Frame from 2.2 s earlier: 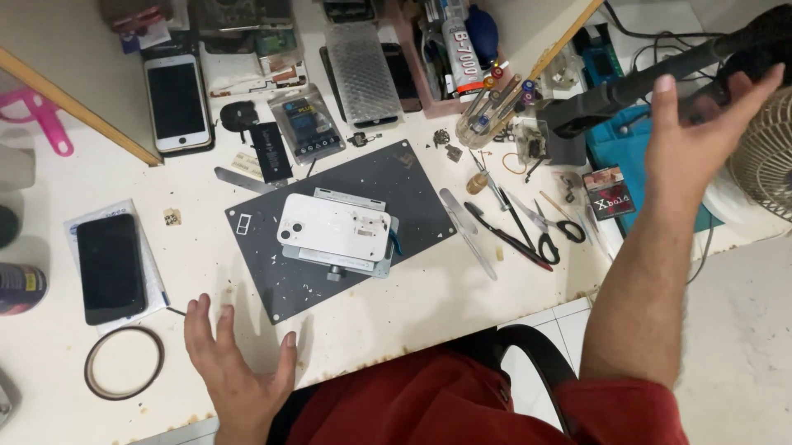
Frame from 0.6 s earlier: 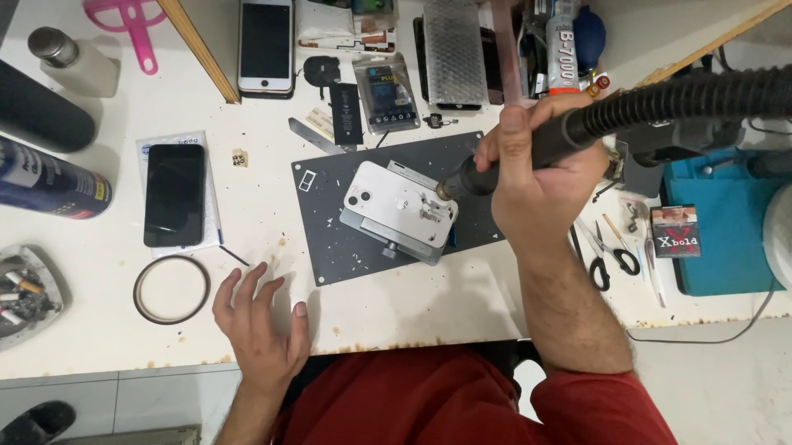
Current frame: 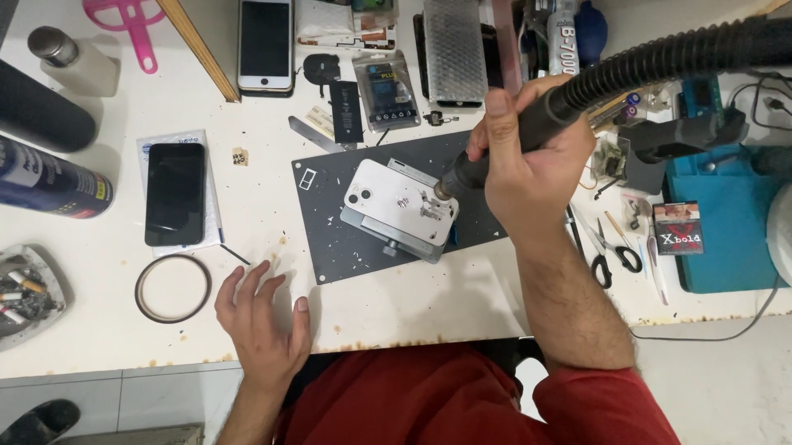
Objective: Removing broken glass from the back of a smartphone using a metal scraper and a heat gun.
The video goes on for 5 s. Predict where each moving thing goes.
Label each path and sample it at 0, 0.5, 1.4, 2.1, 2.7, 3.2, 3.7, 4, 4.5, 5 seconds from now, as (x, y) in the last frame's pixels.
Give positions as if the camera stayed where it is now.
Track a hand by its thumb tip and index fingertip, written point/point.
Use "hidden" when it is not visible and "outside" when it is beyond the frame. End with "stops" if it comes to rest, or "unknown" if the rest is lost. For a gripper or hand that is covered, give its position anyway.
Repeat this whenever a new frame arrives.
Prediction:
black heat gun with ribbed hose: (517, 137) (509, 136) (526, 143) (527, 141) (531, 145) (532, 149) (527, 147) (519, 144) (523, 145) (483, 125)
right hand: (495, 95)/(514, 114) (486, 98)/(509, 117) (501, 103)/(522, 121) (499, 107)/(522, 122) (504, 110)/(525, 126) (505, 115)/(527, 130) (501, 113)/(522, 129) (494, 111)/(516, 125) (499, 113)/(519, 127) (453, 94)/(477, 104)

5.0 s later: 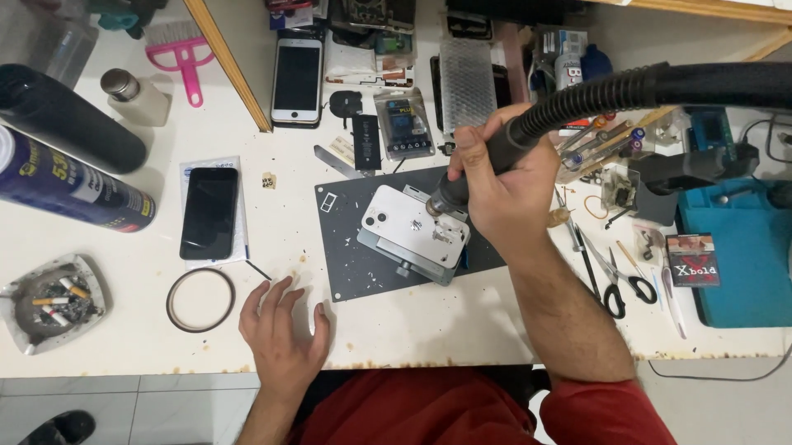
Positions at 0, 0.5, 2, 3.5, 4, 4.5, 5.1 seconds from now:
black heat gun with ribbed hose: (490, 157) (513, 163) (522, 172) (500, 156) (515, 169) stops
right hand: (463, 131)/(484, 140) (488, 132)/(507, 145) (495, 141)/(518, 152) (473, 124)/(495, 136) (490, 140)/(511, 152) stops

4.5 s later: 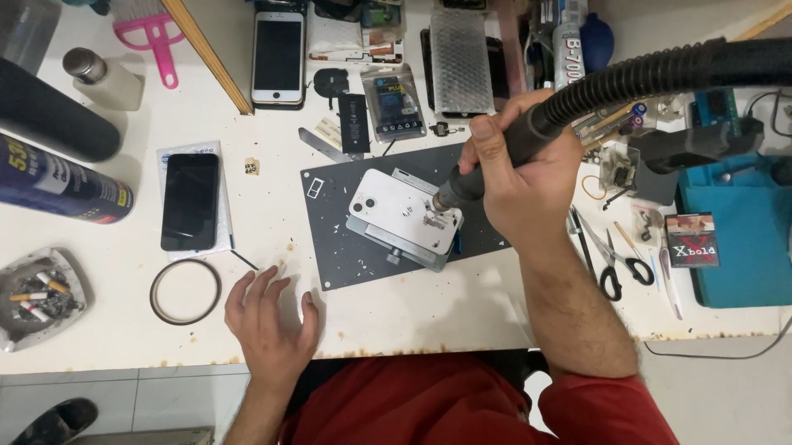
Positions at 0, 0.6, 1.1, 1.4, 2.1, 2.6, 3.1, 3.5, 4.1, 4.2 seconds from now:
black heat gun with ribbed hose: (509, 148) (506, 149) (515, 150) (518, 154) (481, 134) (514, 150) (507, 141) (778, 134) outside outside
right hand: (479, 117)/(502, 130) (481, 115)/(504, 127) (485, 120)/(510, 133) (487, 124)/(511, 133) (452, 100)/(476, 114) (482, 123)/(506, 134) (480, 113)/(505, 125) outside outside outside

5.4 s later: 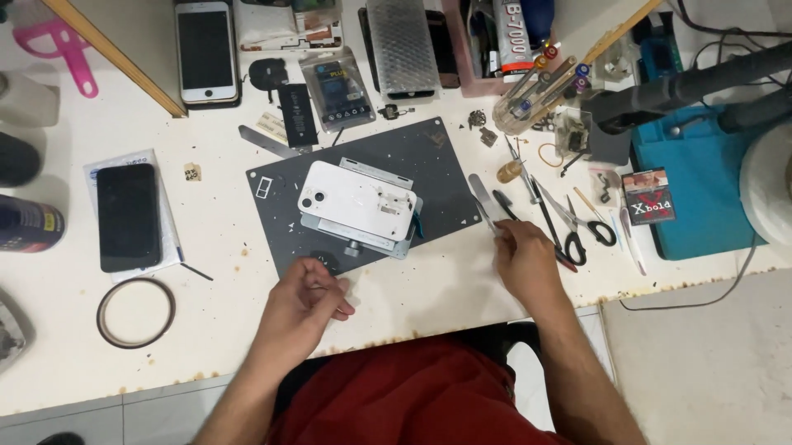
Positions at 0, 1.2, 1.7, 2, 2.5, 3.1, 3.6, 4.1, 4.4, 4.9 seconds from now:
slim metal scraper knife: (497, 234) (428, 216) (424, 213) (430, 222) (429, 215) (426, 213) (425, 207) (423, 206) (423, 212) (410, 206)
left hand: (340, 288)/(332, 281) (377, 234)/(369, 238) (377, 230)/(371, 241) (376, 230)/(368, 238) (376, 232)/(367, 241) (376, 233)/(369, 241) (375, 229)/(369, 240) (380, 230)/(371, 245) (377, 228)/(369, 241) (374, 224)/(371, 239)
right hand: (503, 241)/(499, 224) (449, 228)/(433, 216) (453, 230)/(432, 213) (455, 235)/(436, 216) (452, 225)/(435, 214) (458, 226)/(436, 210) (452, 221)/(434, 210) (455, 224)/(436, 211) (452, 221)/(433, 208) (436, 226)/(422, 209)

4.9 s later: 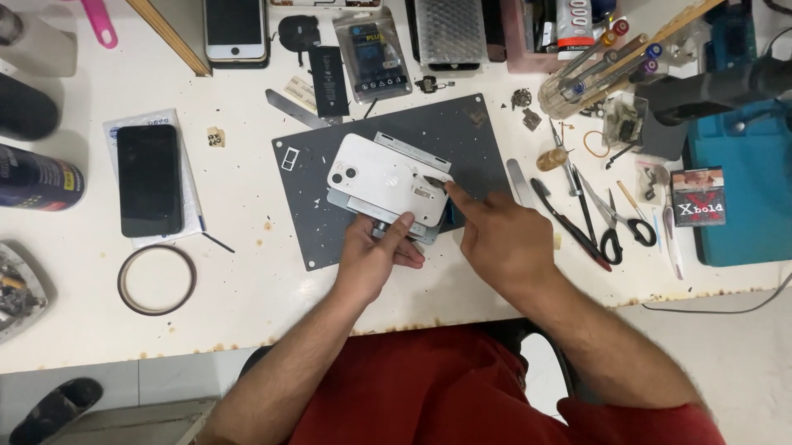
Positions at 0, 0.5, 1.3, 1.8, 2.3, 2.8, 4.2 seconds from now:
right hand: (475, 214)/(459, 194) (485, 206)/(471, 195) (481, 232)/(466, 203) (492, 215)/(473, 194) (493, 210)/(472, 194) (497, 210)/(471, 189) (471, 197)/(481, 198)

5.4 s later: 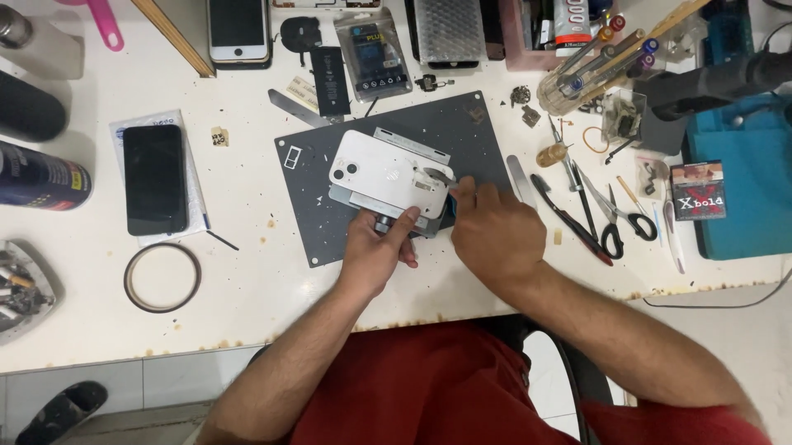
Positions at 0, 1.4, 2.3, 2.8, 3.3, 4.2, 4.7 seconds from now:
slim metal scraper knife: (463, 189) (466, 185) (465, 177) (462, 189) (462, 185) (459, 193) (468, 169)
right hand: (465, 198)/(473, 186) (474, 195)/(467, 186) (474, 185)/(471, 174) (467, 194)/(470, 189) (470, 197)/(476, 192) (462, 211)/(470, 195) (478, 176)/(485, 176)

